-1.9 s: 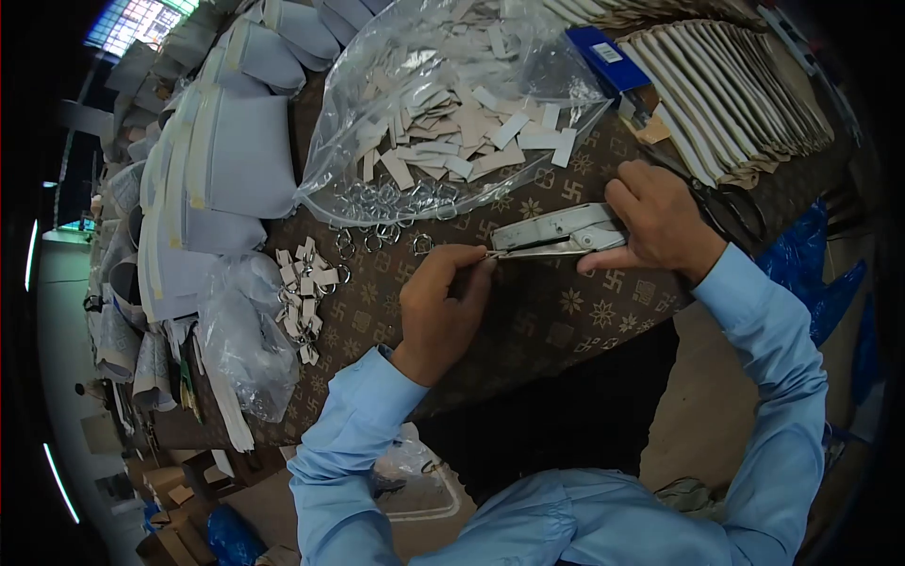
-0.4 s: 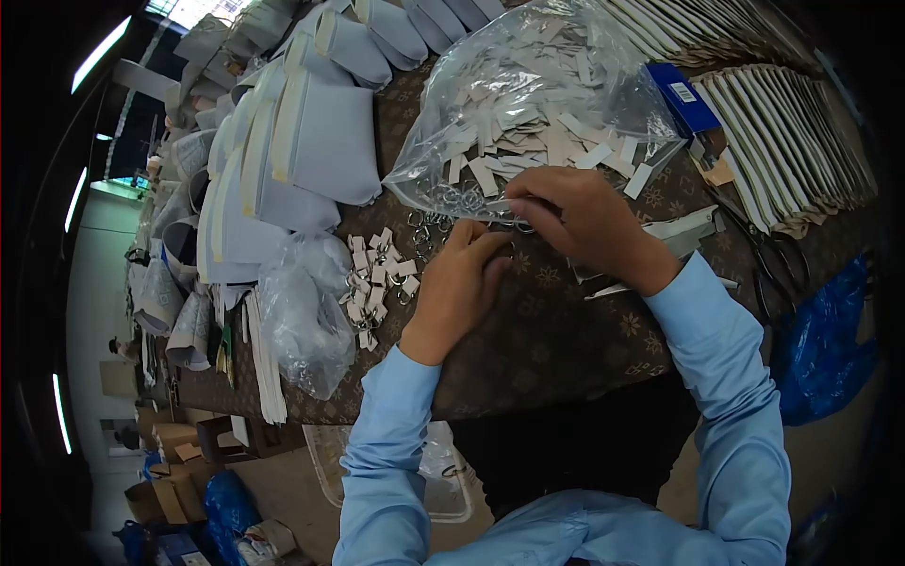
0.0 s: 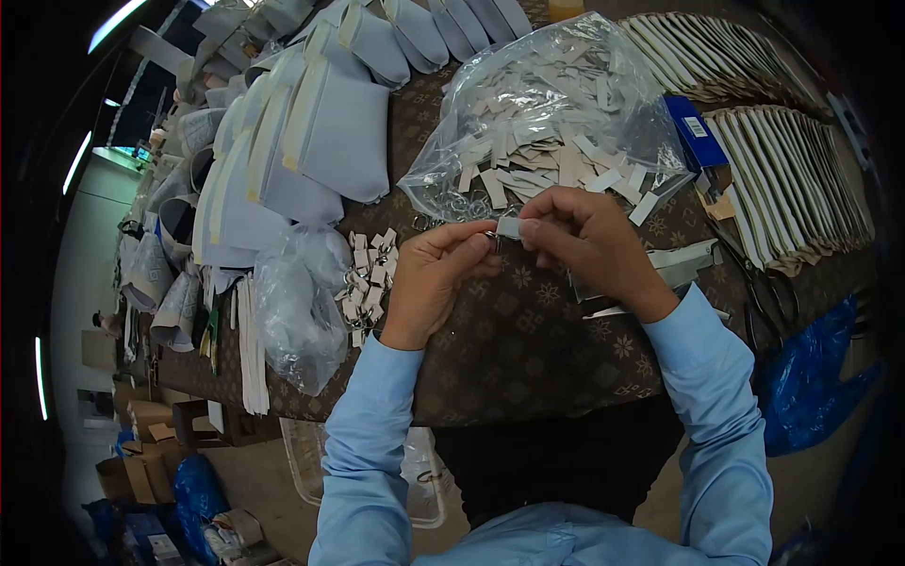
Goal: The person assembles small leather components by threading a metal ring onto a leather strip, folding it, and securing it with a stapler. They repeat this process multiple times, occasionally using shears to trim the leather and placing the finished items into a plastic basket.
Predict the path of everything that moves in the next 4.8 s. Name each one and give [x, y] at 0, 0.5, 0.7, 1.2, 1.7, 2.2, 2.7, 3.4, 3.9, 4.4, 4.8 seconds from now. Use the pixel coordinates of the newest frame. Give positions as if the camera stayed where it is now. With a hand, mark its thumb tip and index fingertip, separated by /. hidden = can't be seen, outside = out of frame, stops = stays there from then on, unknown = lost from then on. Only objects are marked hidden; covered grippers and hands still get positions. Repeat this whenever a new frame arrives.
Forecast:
metal plier stapler: [665, 272] [665, 272] [665, 272] [665, 272] [665, 272] [665, 272] [665, 272] [637, 288] [635, 283] [637, 293] [644, 303]
small pale leather strip: [512, 228] [510, 252] [506, 256] [507, 256] [516, 260] [504, 249] [508, 259] [572, 304] [573, 300] [568, 292] [573, 315]
small metal ring: [489, 235] [496, 251] [507, 256] [512, 245] [500, 255] [485, 248] [493, 262] [559, 307] [560, 302] [558, 294] [561, 313]
left hand: [485, 243]/[493, 222] [489, 242]/[507, 235] [496, 253]/[513, 243] [496, 254]/[505, 238] [513, 265]/[520, 247] [501, 251]/[502, 246] [506, 273]/[504, 258] [564, 314]/[562, 307] [564, 309]/[563, 299] [562, 303]/[559, 296] [562, 323]/[553, 313]
right hand: [526, 229]/[525, 228] [524, 245]/[522, 250] [519, 250]/[524, 248] [519, 254]/[525, 239] [523, 257]/[527, 245] [520, 260]/[505, 243] [525, 266]/[515, 250] [649, 324]/[683, 250] [646, 320]/[683, 254] [645, 323]/[693, 279] [652, 333]/[683, 261]

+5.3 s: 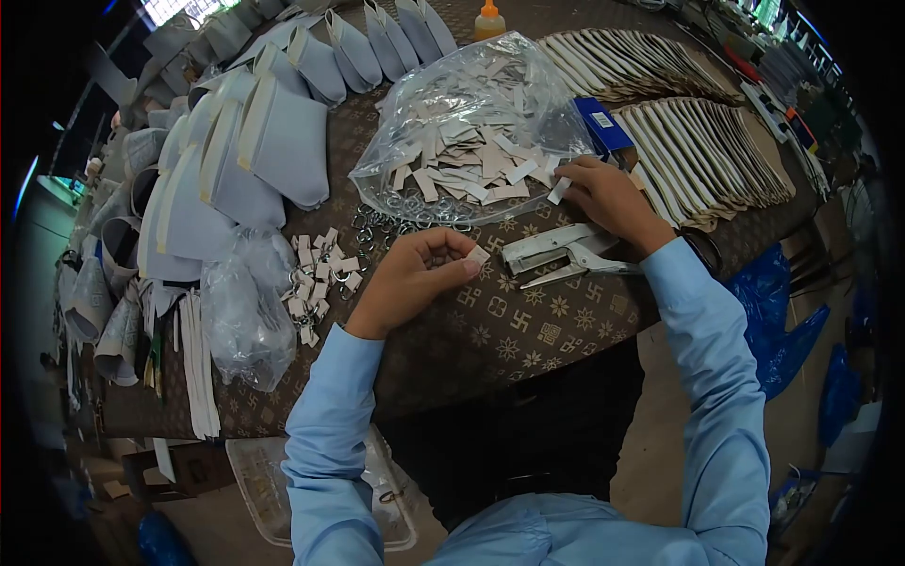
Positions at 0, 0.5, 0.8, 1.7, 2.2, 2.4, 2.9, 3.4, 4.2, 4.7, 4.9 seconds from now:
small pale leather strip: [478, 256] [334, 238] hidden hidden hidden hidden hidden hidden hidden hidden hidden
small pale leather strip: [559, 190] [499, 188] [479, 183] [455, 217] [453, 215] [453, 205] [452, 216] [462, 232] [469, 222] [458, 214] [457, 224]
small metal ring: hidden hidden hidden [443, 207] [441, 210] [440, 206] [437, 209] [455, 221] [456, 219] [446, 209] [450, 217]
left hand: [476, 263]/[480, 254] [340, 247]/[335, 247] [471, 241]/[471, 221] [435, 211]/[444, 194] [442, 224]/[445, 197] [440, 223]/[439, 194] [439, 226]/[439, 195] [452, 238]/[456, 205] [453, 228]/[458, 204] [443, 219]/[442, 197] [450, 229]/[448, 207]
right hand: [565, 193]/[561, 178] [515, 181]/[526, 174] [484, 173]/[488, 167] [471, 206]/[469, 205] [470, 203]/[466, 203] [475, 195]/[471, 193] [474, 205]/[470, 203] [477, 225]/[475, 221] [466, 222]/[464, 229] [468, 210]/[457, 211] [468, 223]/[458, 219]

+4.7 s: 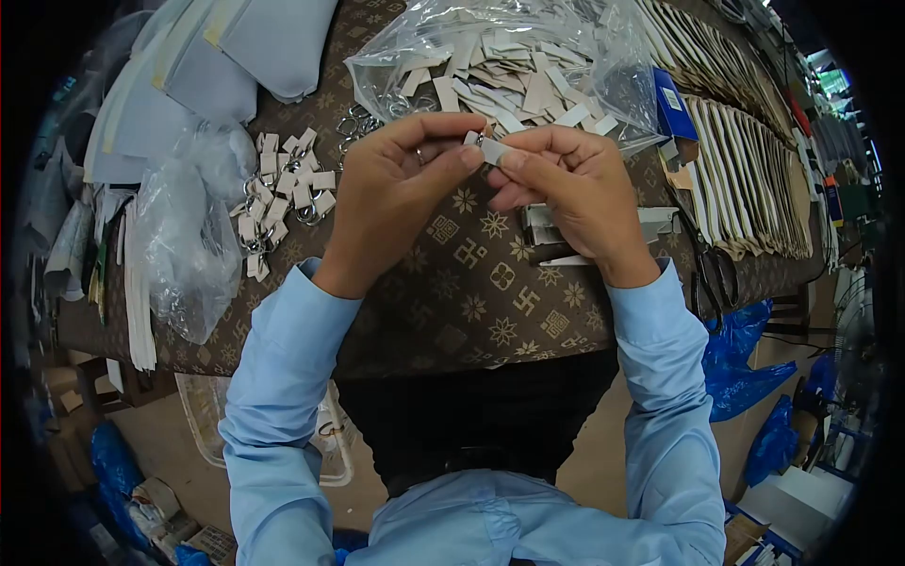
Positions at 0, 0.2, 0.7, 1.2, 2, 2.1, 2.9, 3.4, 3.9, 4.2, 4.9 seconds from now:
metal plier stapler: [622, 232] [622, 232] [622, 232] [622, 232] [622, 232] [622, 232] [588, 231] stops
small pale leather strip: [489, 149] [486, 160] [490, 152] [492, 156] [486, 166] [488, 178] [529, 238] [530, 256] [537, 242] [535, 233] [532, 227]
small metal ring: [481, 140] [485, 153] [491, 146] [493, 147] [467, 153] [466, 172] [511, 232] [515, 250] [525, 242] [525, 234] [523, 225]
left hand: [475, 154]/[479, 122] [481, 170]/[483, 137] [483, 163]/[488, 134] [482, 165]/[487, 142] [483, 189]/[482, 157] [483, 190]/[481, 162] [522, 249]/[528, 229] [520, 261]/[531, 246] [526, 249]/[536, 235] [524, 242]/[534, 226] [519, 239]/[525, 218]
right hand: [512, 151]/[493, 146] [508, 168]/[492, 158] [513, 163]/[489, 152] [504, 163]/[486, 153] [507, 180]/[492, 139] [511, 186]/[495, 132] [626, 266]/[644, 210] [615, 281]/[658, 207] [611, 278]/[661, 213] [609, 273]/[659, 213] [607, 269]/[656, 221]

